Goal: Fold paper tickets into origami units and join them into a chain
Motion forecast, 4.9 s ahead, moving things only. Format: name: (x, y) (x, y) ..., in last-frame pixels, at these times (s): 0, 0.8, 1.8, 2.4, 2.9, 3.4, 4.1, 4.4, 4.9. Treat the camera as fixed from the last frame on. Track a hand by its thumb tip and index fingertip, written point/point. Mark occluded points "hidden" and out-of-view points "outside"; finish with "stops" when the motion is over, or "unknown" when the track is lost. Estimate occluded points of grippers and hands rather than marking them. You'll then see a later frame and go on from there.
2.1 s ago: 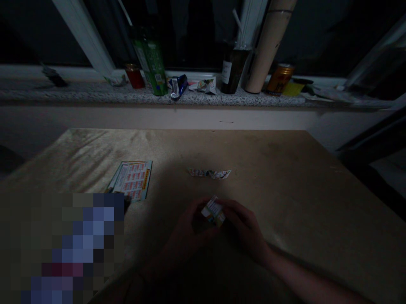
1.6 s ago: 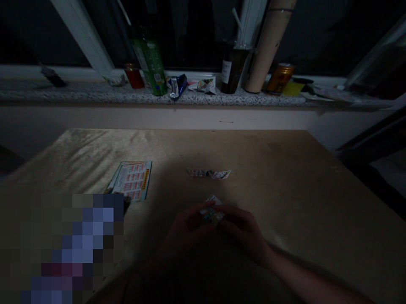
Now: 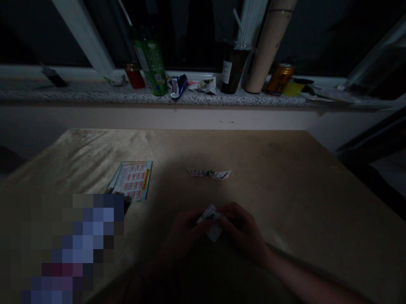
small folded paper ticket: (212, 222) (214, 221) (217, 215) (217, 215) (218, 217) (216, 221) (217, 225) (213, 221) (215, 222)
left hand: (212, 221)/(217, 217) (211, 217)/(215, 222) (206, 213)/(211, 220) (203, 208)/(209, 217) (208, 214)/(211, 221) (208, 219)/(211, 221) (207, 221)/(212, 221) (207, 216)/(209, 226) (206, 215)/(210, 225)
right hand: (219, 221)/(218, 215) (220, 214)/(215, 216) (223, 208)/(222, 211) (225, 207)/(222, 212) (225, 209)/(223, 215) (219, 215)/(217, 218) (215, 226)/(216, 237) (219, 217)/(223, 234) (218, 221)/(213, 231)

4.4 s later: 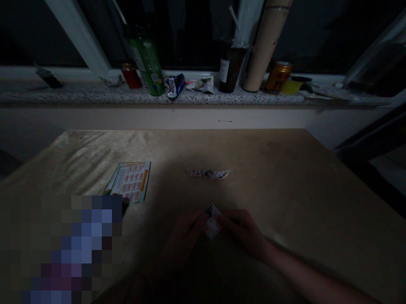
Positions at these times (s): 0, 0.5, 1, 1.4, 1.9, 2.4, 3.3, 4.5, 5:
small folded paper ticket: (212, 221) (214, 223) (218, 225) (218, 224) (218, 223) (212, 213) (216, 218) (218, 209) (219, 211)
left hand: (206, 217)/(208, 226) (205, 215)/(209, 225) (209, 219)/(209, 230) (209, 219)/(207, 231) (208, 218)/(208, 231) (201, 209)/(202, 219) (205, 214)/(208, 222) (212, 225)/(212, 199) (216, 233)/(217, 202)
right hand: (218, 217)/(223, 234) (216, 222)/(212, 232) (217, 219)/(217, 234) (218, 214)/(220, 233) (220, 215)/(222, 234) (224, 208)/(228, 227) (224, 209)/(224, 221) (225, 210)/(228, 221) (224, 218)/(222, 221)

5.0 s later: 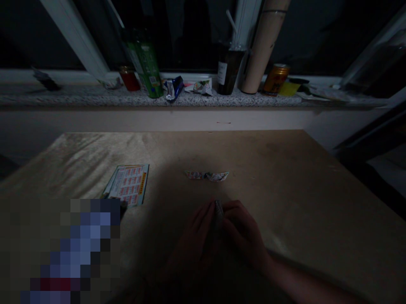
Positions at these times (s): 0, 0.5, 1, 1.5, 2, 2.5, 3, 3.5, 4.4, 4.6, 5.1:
small folded paper ticket: (218, 215) (216, 219) (208, 216) (203, 221) (203, 224) (206, 227) (214, 231) (213, 231) (215, 218) (214, 217) (212, 212)
left hand: (215, 237)/(216, 206) (215, 243)/(216, 209) (209, 236)/(215, 210) (201, 212)/(205, 215) (203, 214)/(208, 217) (207, 217)/(212, 218) (214, 223)/(221, 224) (213, 222)/(220, 224) (207, 229)/(214, 224) (206, 227)/(212, 223) (206, 220)/(209, 215)
right hand: (223, 222)/(221, 224) (215, 235)/(215, 234) (213, 240)/(203, 227) (215, 239)/(201, 233) (214, 243)/(203, 235) (215, 244)/(207, 237) (219, 243)/(214, 223) (218, 247)/(214, 227) (224, 227)/(222, 214) (223, 227)/(221, 220) (222, 217)/(221, 218)

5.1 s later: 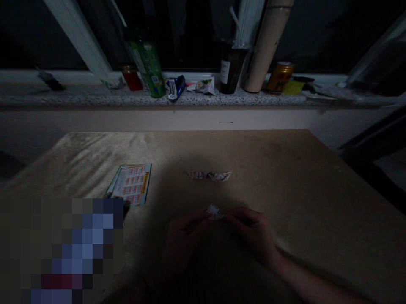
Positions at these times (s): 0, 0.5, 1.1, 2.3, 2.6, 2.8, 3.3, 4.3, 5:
small folded paper ticket: (214, 212) (214, 212) (215, 218) (218, 218) (219, 218) (219, 216) (220, 218) (219, 220) (216, 220)
left hand: (208, 221)/(211, 215) (207, 216)/(205, 211) (209, 220)/(208, 217) (209, 220)/(209, 238) (209, 221)/(207, 241) (209, 219)/(210, 243) (210, 223)/(218, 239) (213, 222)/(212, 246) (216, 222)/(213, 241)
right hand: (225, 217)/(224, 219) (223, 218)/(227, 209) (217, 224)/(215, 223) (222, 218)/(222, 221) (223, 216)/(223, 220) (224, 214)/(223, 219) (224, 212)/(227, 220) (215, 229)/(217, 238) (221, 220)/(220, 241)

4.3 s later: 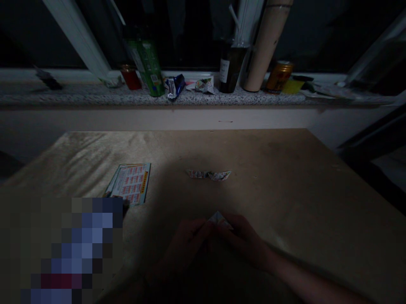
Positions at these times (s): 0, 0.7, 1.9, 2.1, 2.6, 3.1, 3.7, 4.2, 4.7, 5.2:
small folded paper ticket: (218, 220) (215, 219) (222, 217) (223, 218) (225, 220) (228, 221) (222, 225) (217, 210) (219, 214) (220, 218)
left hand: (212, 221)/(211, 245) (215, 221)/(213, 240) (215, 220)/(212, 242) (214, 221)/(211, 243) (215, 224)/(210, 245) (214, 228)/(212, 244) (216, 230)/(212, 246) (207, 218)/(207, 235) (207, 220)/(211, 228) (214, 232)/(218, 212)
right hand: (215, 228)/(216, 237) (220, 219)/(220, 240) (219, 221)/(218, 232) (218, 222)/(219, 232) (217, 227)/(225, 239) (219, 224)/(228, 236) (223, 214)/(230, 233) (226, 214)/(233, 234) (230, 210)/(232, 230) (224, 218)/(231, 237)

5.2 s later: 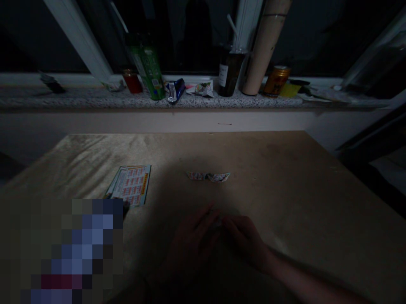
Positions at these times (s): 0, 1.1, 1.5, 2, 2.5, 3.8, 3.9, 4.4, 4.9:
small folded paper ticket: (219, 220) (217, 223) (216, 222) (216, 221) (214, 217) (209, 216) (209, 215) (210, 216) (213, 228)
left hand: (213, 233)/(217, 214) (218, 233)/(219, 218) (217, 233)/(221, 217) (218, 233)/(221, 216) (213, 222)/(218, 209) (215, 228)/(218, 217) (215, 227)/(218, 218) (215, 226)/(221, 220) (222, 238)/(220, 247)
right hand: (223, 219)/(230, 238) (219, 228)/(218, 219) (219, 229)/(217, 220) (220, 230)/(215, 219) (222, 225)/(216, 216) (215, 223)/(212, 211) (216, 224)/(209, 212) (222, 227)/(214, 217) (214, 222)/(220, 237)

